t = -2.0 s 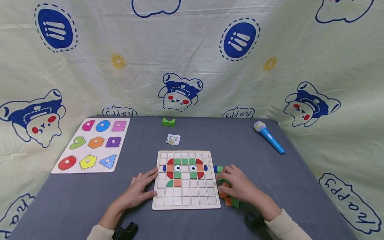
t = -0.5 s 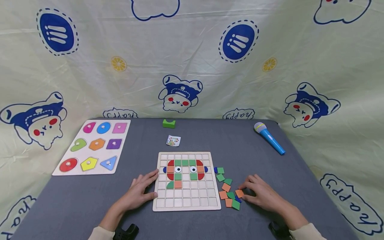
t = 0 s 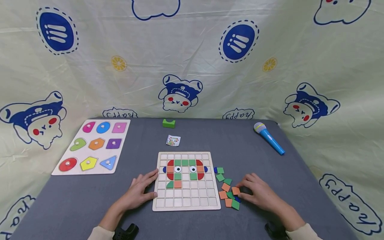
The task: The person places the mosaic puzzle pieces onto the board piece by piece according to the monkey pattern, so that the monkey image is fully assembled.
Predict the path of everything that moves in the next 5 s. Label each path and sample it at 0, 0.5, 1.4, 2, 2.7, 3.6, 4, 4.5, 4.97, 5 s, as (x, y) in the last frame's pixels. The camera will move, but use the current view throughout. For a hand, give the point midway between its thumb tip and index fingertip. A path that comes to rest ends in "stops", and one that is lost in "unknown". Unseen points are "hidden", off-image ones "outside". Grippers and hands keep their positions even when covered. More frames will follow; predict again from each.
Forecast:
orange square tile: (236, 191) (213, 189) (187, 183) stops
right hand: (242, 191) (220, 189) (195, 182) (194, 183) (205, 176) (229, 170) stops

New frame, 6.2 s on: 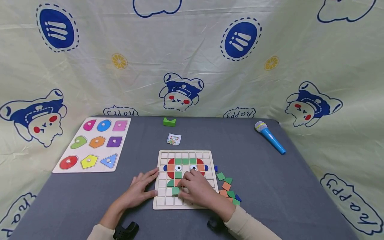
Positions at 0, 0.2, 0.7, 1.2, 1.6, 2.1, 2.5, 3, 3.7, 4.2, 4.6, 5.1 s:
green square tile: (221, 176) (221, 176) (221, 176) (221, 176) (221, 176) (221, 176) (221, 176) (221, 177) (221, 178) (210, 180) (191, 188) (179, 190)
right hand: (186, 189) (182, 189) (179, 189) (180, 189) (193, 184) (219, 176) (224, 175) (227, 176) (229, 178) (218, 180) (199, 187) (188, 188)

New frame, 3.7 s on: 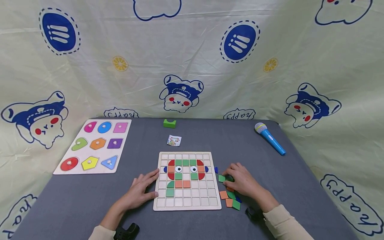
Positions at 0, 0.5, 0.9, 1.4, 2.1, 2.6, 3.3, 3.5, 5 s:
green square tile: (221, 179) (210, 180) (191, 189) (179, 191) stops
right hand: (229, 179) (218, 181) (200, 188) (188, 189) (187, 191) (193, 186) (229, 184) (230, 190) (230, 194)

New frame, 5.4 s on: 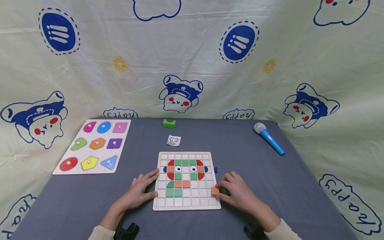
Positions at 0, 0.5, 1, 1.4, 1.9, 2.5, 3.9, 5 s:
orange square tile: (215, 191) (193, 193) (187, 192) stops
green quarter-circle tile: (229, 180) (229, 180) (229, 180) (229, 180) (229, 180) hidden (227, 178) (206, 190)
right hand: (222, 191) (201, 192) (195, 191) (195, 190) (196, 189) (224, 179) (231, 177) (211, 188)

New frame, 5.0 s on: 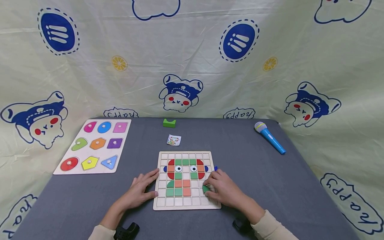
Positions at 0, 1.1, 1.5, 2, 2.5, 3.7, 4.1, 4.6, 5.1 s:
green quarter-circle tile: (206, 189) (195, 192) stops
orange square tile: (232, 187) (232, 187) (232, 187) (231, 188) (231, 188) (231, 186) (218, 184) (187, 197) (171, 201)
right hand: (211, 188) (200, 191) (201, 191) (219, 183) (239, 185) (238, 186) (225, 185) (196, 196) (181, 199)

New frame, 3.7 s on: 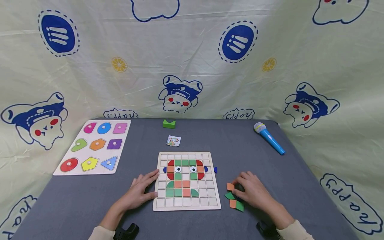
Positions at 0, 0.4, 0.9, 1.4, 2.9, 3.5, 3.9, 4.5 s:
orange square tile: (230, 187) (217, 185) (186, 197) (171, 201) stops
right hand: (238, 187) (225, 186) (195, 196) (180, 199) (195, 195) (236, 201) (244, 204) (246, 206)

